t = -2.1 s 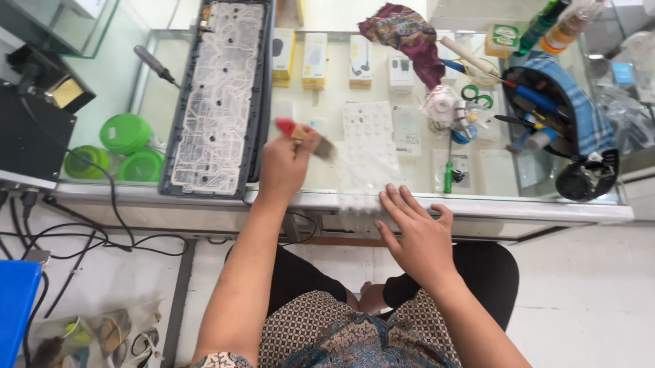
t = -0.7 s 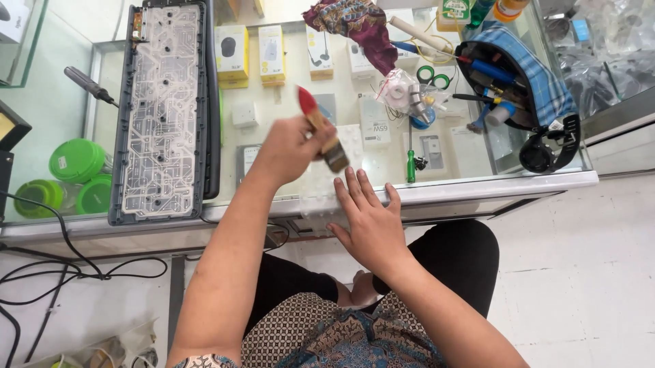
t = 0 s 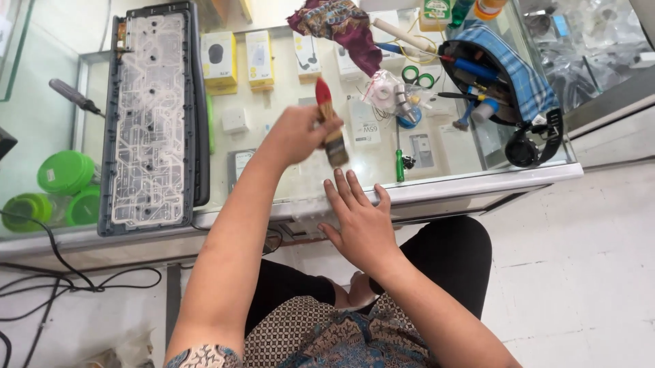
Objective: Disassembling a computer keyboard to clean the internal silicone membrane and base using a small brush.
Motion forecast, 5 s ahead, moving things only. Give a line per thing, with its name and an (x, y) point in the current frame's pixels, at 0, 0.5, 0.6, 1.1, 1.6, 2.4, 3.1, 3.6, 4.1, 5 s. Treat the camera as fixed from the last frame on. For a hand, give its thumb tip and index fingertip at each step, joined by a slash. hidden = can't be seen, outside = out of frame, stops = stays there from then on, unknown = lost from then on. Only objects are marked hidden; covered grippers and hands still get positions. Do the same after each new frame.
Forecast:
wooden brush with red tip: (331, 123) (312, 100) (324, 121) (281, 232) (312, 266) (310, 268) (247, 264) (258, 104) (247, 62) (284, 116)
translucent silicone keyboard membrane: (320, 179) (325, 174) (319, 177) (323, 185) (317, 200) (252, 107) (306, 149) (316, 167) (299, 135) (311, 151)
left hand: (339, 120)/(338, 123) (327, 104)/(327, 102) (326, 112)/(328, 113) (297, 235)/(308, 236) (325, 269)/(332, 272) (323, 267)/(330, 275) (275, 266)/(279, 254) (285, 129)/(286, 110) (262, 87)/(267, 71) (302, 110)/(302, 124)
right hand: (320, 225)/(326, 184) (320, 224)/(326, 185) (319, 224)/(325, 185) (336, 175)/(334, 158) (326, 170)/(320, 150) (294, 125)/(290, 135) (347, 244)/(343, 245) (364, 274)/(357, 251) (345, 221)/(343, 206) (360, 224)/(371, 210)

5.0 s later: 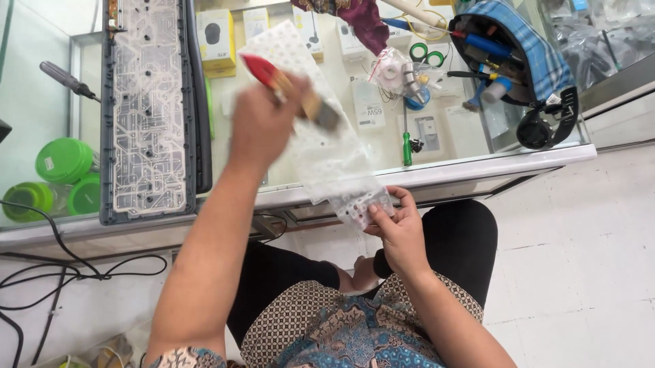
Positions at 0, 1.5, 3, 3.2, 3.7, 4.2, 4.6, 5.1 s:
wooden brush with red tip: (294, 94) (242, 63) (254, 111) stops
translucent silicone keyboard membrane: (319, 133) (329, 174) (348, 184) (348, 180) (306, 149) (313, 147) (320, 200) (329, 211)
left hand: (311, 88)/(311, 103) (249, 61)/(257, 69) (245, 140)/(269, 110) (328, 218)/(332, 147) (294, 178)/(281, 158) (308, 225)/(289, 218) (304, 257)/(311, 250) (328, 238)/(316, 211)
right hand: (370, 207)/(381, 193) (395, 255)/(392, 236) (430, 241)/(424, 212) (440, 218)/(425, 176) (330, 34)/(326, 3) (325, 218)/(334, 210) (349, 220)/(338, 223) (339, 228)/(338, 247)

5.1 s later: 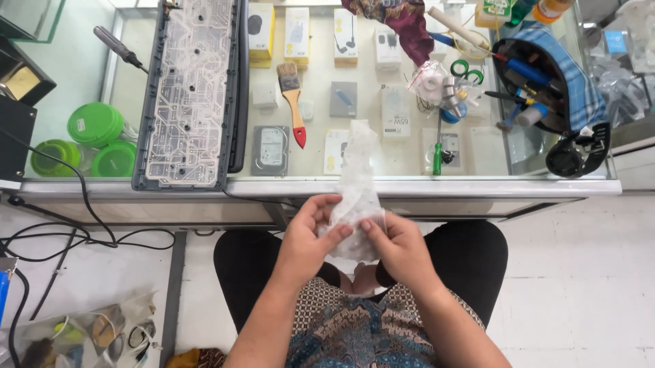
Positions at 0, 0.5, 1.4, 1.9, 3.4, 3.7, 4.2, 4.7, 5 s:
translucent silicone keyboard membrane: (357, 204) (368, 234) (237, 271) outside outside outside outside outside outside
left hand: (354, 230)/(343, 203) (326, 228)/(324, 214) (186, 285)/(182, 281) outside unknown
right hand: (365, 222)/(362, 240) (411, 230)/(426, 241) (273, 248)/(269, 231) (215, 286)/(206, 281) (248, 284)/(241, 288) (256, 284)/(249, 289) (256, 287)/(250, 293) (263, 290)/(257, 296) (251, 293)/(245, 298)

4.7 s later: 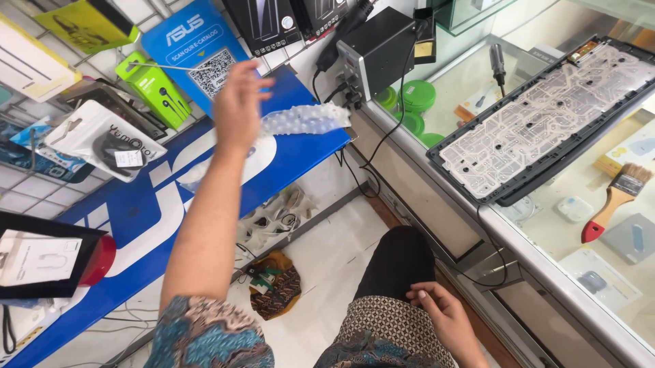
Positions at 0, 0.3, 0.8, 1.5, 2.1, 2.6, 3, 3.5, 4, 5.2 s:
translucent silicone keyboard membrane: (271, 127) (264, 133) (269, 137) (279, 208) (263, 157) (270, 159) (264, 164) (263, 183) (264, 160) (264, 160)
left hand: (260, 82)/(264, 67) (207, 158)/(202, 142) (197, 157)/(198, 151) (173, 155)/(162, 163) (182, 210)/(174, 201) (187, 199)/(182, 186) (172, 206)/(157, 196) (134, 215)/(137, 214) (151, 215)/(149, 199) (480, 185)/(455, 134)
right hand: (422, 291)/(411, 288) (414, 282)/(404, 280) (360, 165)/(354, 154) (339, 180)/(338, 171) (308, 147)/(301, 137) (338, 128)/(335, 115) (344, 129)/(344, 118) (343, 101)/(338, 102) (340, 131)/(335, 123) (486, 345)/(479, 337)

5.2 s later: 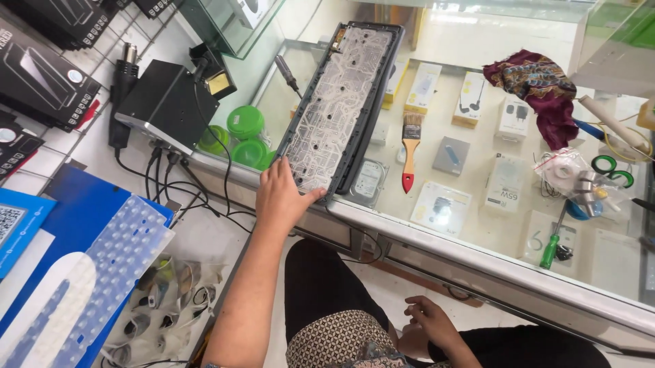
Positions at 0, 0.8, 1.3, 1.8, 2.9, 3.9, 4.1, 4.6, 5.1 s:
wooden brush with red tip: (410, 150) (410, 150) (410, 150) (410, 150) (410, 150) (410, 150) (410, 150) (407, 148) (514, 198)
grey keyboard base with circuit sheet: (336, 107) (336, 106) (333, 112) (332, 115) (329, 119) (268, 140) (285, 162) (289, 174) (344, 213)
left hand: (323, 188)/(281, 156) (332, 178)/(285, 146) (323, 184)/(279, 146) (311, 176)/(277, 145) (295, 192)/(293, 200) (181, 246)/(184, 213) (175, 257)/(183, 223) (174, 248)/(188, 216) (228, 213)/(245, 201)
right hand: (412, 306)/(406, 302) (410, 307)/(404, 304) (409, 306)/(403, 304) (411, 307)/(404, 303) (411, 308)/(406, 305) (346, 211)/(356, 195) (318, 202)/(323, 188) (380, 177)/(388, 170) (523, 232)/(515, 228)

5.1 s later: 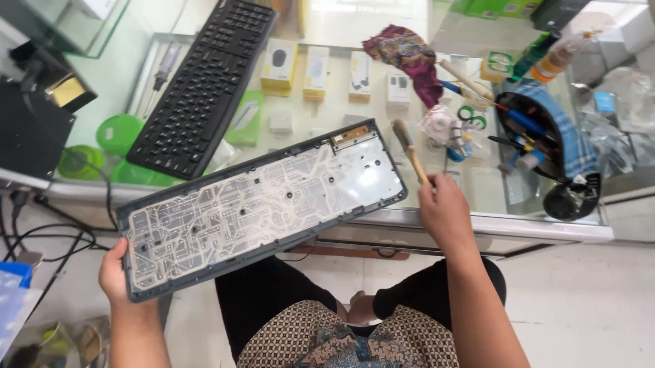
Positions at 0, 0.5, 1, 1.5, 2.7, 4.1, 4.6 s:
wooden brush with red tip: (412, 156) (451, 174) (440, 180) (441, 185) (499, 192) (509, 194) (509, 194)
grey keyboard base with circuit sheet: (266, 208) (304, 185) (310, 172) (316, 173) (325, 169) stops
green-handled screwdriver: (445, 189) (445, 189) (445, 189) (445, 189) (445, 189) (362, 293) (371, 301)
left hand: (122, 242)/(143, 222) (169, 176)/(177, 175) (182, 152)/(190, 152) (187, 155)/(187, 149) (344, 296)/(353, 290) (383, 302)/(386, 290) (390, 314)/(389, 305)
right hand: (425, 185)/(418, 183) (464, 207)/(444, 205) (449, 211)/(432, 208) (453, 216)/(436, 213) (498, 223)/(515, 208) unknown

